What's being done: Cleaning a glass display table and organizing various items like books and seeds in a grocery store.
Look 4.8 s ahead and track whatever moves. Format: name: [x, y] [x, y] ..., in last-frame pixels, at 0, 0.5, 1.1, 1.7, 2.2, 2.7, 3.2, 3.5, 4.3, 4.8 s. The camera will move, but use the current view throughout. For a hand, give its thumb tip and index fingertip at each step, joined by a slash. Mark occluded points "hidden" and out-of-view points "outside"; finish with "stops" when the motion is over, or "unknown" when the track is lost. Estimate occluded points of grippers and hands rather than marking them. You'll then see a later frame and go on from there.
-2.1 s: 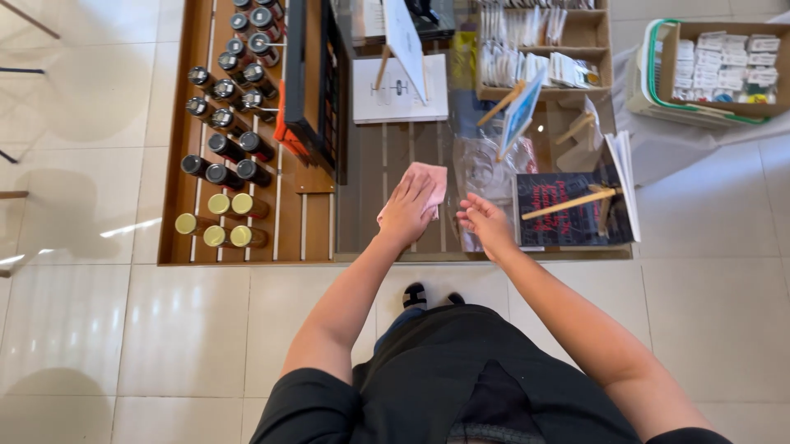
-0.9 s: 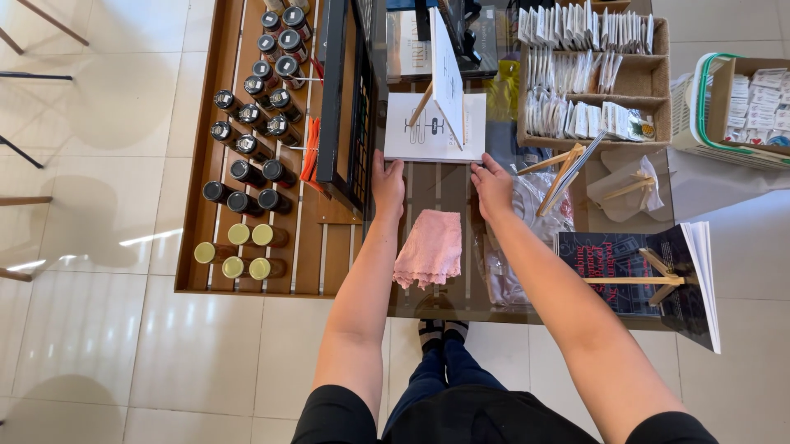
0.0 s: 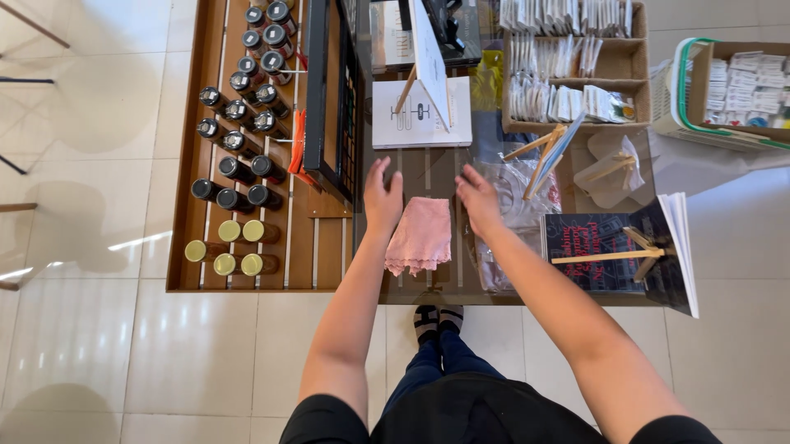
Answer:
pink cleaning cloth: [421, 234] [379, 203] [435, 168] [485, 237] [510, 263] [517, 258] [385, 240] [389, 273] stops
black book stack with red lettering and wooden easel: [615, 254] [615, 254] [615, 254] [615, 254] [615, 254] [615, 254] [615, 254] [615, 254] [615, 241] [566, 249]
left hand: [399, 174]/[388, 158] [393, 219]/[388, 195] [449, 187]/[447, 164] [486, 253]/[496, 240] [522, 273]/[513, 265] [518, 256]/[507, 255] [384, 230]/[380, 227] [452, 223]/[451, 222] [538, 237]/[520, 229] [500, 240]/[483, 231]
right hand: [459, 183]/[470, 165] [481, 250]/[484, 230] [508, 269]/[501, 254] [568, 281]/[554, 266] [608, 288]/[589, 275] [627, 288]/[611, 284] [647, 274]/[633, 271] [660, 257]/[652, 244] [644, 244]/[636, 231] [599, 260]/[590, 247]

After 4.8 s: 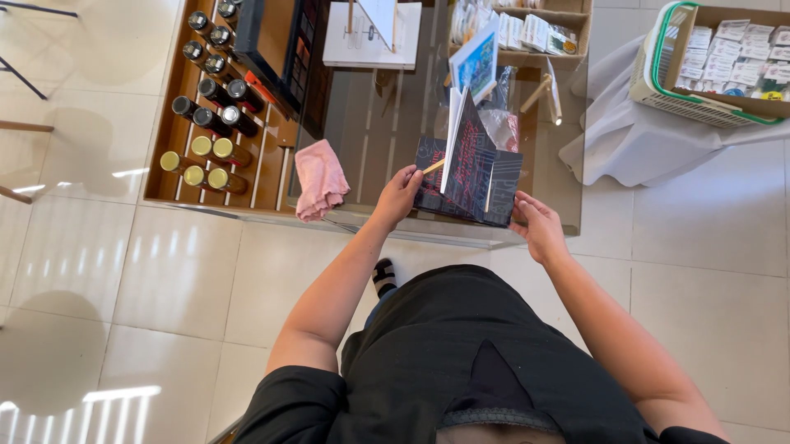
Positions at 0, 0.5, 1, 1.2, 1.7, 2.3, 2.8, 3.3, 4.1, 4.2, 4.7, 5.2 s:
pink cleaning cloth: [320, 180] [320, 180] [320, 180] [320, 180] [320, 180] [320, 180] [321, 187] [408, 187] [499, 171] [480, 157] [516, 178] [565, 110]
black book stack with red lettering and wooden easel: [469, 176] [410, 158] [376, 139] [364, 126] [350, 117] [349, 112] [352, 95] stops
left hand: [424, 173]/[417, 169] [380, 132]/[384, 137] [349, 115]/[358, 121] [334, 117]/[344, 119] [313, 120]/[320, 124] [311, 120]/[316, 125] [321, 168]/[310, 145] [424, 219]/[418, 184] [503, 197]/[512, 172] [479, 184]/[484, 156] [506, 207]/[519, 181] [567, 137]/[572, 114]
right hand: [521, 204]/[518, 193] [458, 199]/[459, 189] [427, 185]/[430, 173] [414, 171]/[418, 160] [405, 153]/[409, 144] [405, 140]/[407, 132] [420, 158]/[422, 148] [495, 214]/[493, 202] [539, 214]/[540, 202] [535, 212]/[535, 200] [543, 212]/[540, 201] [566, 183]/[564, 173]

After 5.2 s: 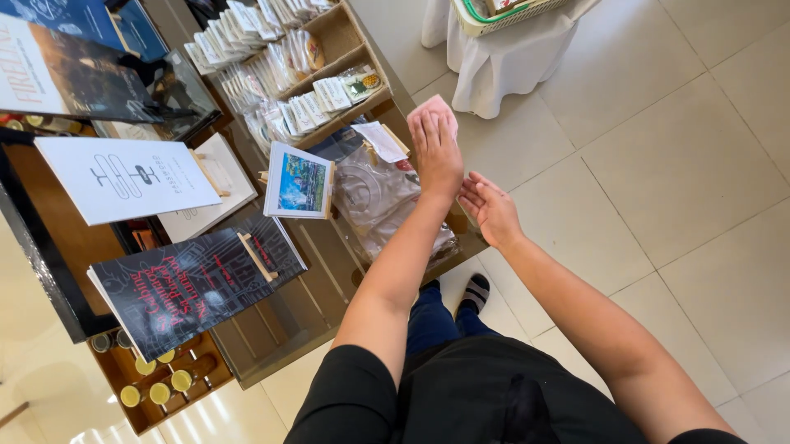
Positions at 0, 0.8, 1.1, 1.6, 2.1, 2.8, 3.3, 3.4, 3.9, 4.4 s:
pink cleaning cloth: [432, 123] [459, 157] [433, 213] [454, 210] [423, 209] [393, 219] [371, 247] [378, 253] [375, 254] [387, 215]
left hand: [453, 136]/[443, 115] [474, 176]/[465, 152] [442, 237]/[442, 210] [463, 230]/[464, 205] [436, 231]/[437, 205] [412, 240]/[403, 211] [393, 269]/[382, 240] [395, 276]/[387, 246] [393, 270]/[383, 242] [409, 233]/[397, 205]
right hand: [479, 184]/[472, 171] [499, 197]/[492, 186] [489, 233]/[481, 219] [487, 230]/[480, 217] [486, 229]/[479, 218] [450, 212]/[443, 205] [386, 198]/[380, 191] [382, 192]/[378, 185] [379, 190]/[374, 183] [462, 205]/[452, 199]

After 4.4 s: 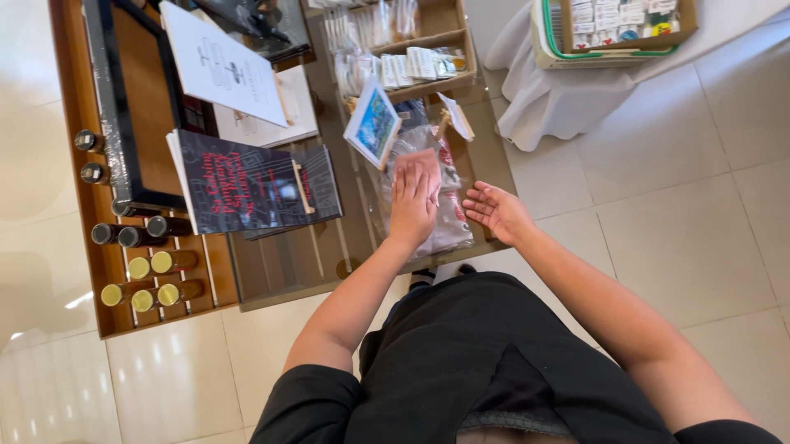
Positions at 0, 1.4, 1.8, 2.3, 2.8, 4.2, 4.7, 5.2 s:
pink cleaning cloth: [417, 176] [480, 196] stops
black book stack with red lettering and wooden easel: [272, 186] [272, 186] [272, 186] [272, 186] [272, 186] [299, 185] [302, 173] [313, 181]
left hand: [430, 202]/[427, 172] [340, 256]/[350, 253] [227, 220]/[230, 201] [230, 165]/[231, 150] [237, 139]/[240, 129] [295, 235]/[282, 215] [291, 226]/[271, 212] [304, 234]/[284, 222]
right hand: [487, 189]/[478, 183] [427, 186]/[413, 182] [382, 160]/[373, 154] [358, 131]/[358, 120] [355, 121]/[360, 110] [366, 210]/[369, 189] [369, 202]/[377, 180] [383, 198]/[386, 182]

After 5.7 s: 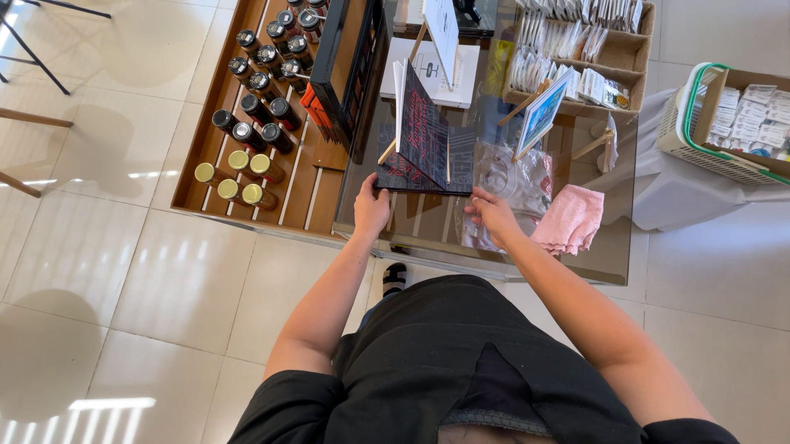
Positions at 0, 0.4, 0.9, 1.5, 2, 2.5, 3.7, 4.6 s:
pink cleaning cloth: [569, 220] [569, 220] [569, 220] [569, 220] [529, 209] [441, 205] [480, 199] [571, 203]
black book stack with red lettering and wooden easel: [425, 149] [427, 141] [424, 136] [414, 114] stops
left hand: [386, 193]/[376, 176] [389, 176]/[378, 160] [391, 179]/[376, 158] [449, 212]/[439, 188] [501, 216]/[507, 195] [440, 224]/[455, 204] [492, 219]/[490, 192] [572, 224]/[571, 194]
right hand: [475, 200]/[476, 190] [469, 197]/[471, 185] [470, 195]/[471, 180] [512, 208]/[511, 193] [520, 229]/[522, 203] [475, 215]/[474, 194] [548, 234]/[542, 219] [602, 218]/[591, 207]

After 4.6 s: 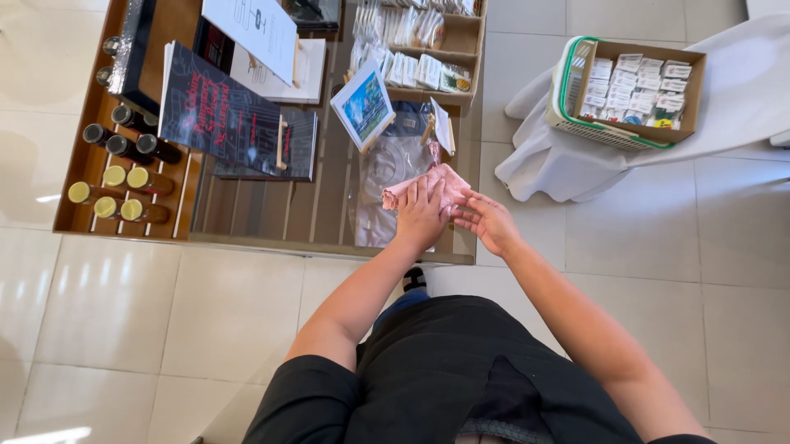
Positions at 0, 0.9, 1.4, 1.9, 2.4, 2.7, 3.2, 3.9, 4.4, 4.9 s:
pink cleaning cloth: [427, 191] [409, 155] stops
black book stack with red lettering and wooden easel: [249, 133] [249, 133] [249, 133] [249, 133] [249, 133] [249, 133] [249, 133] [272, 94] [263, 74] [252, 61]
blue landscape postcards on mini easel: [363, 105] [363, 105] [388, 79] [357, 76] [289, 151] [255, 169] [232, 163] [229, 132] stops
left hand: [448, 209]/[442, 180] [407, 169]/[408, 161] [388, 121]/[376, 119] [360, 123]/[356, 118] [310, 189]/[307, 187] [284, 202]/[282, 201] [263, 201]/[257, 199] [323, 147]/[300, 155] [319, 133]/[295, 132] [322, 111]/[294, 101]
right hand: [472, 200]/[465, 190] [432, 154]/[421, 146] [415, 141]/[412, 125] [400, 135]/[400, 113] [347, 168]/[340, 142] [331, 168]/[325, 149] [333, 149]/[325, 140] [333, 90]/[333, 79] [335, 83]/[330, 72] [343, 83]/[338, 69]

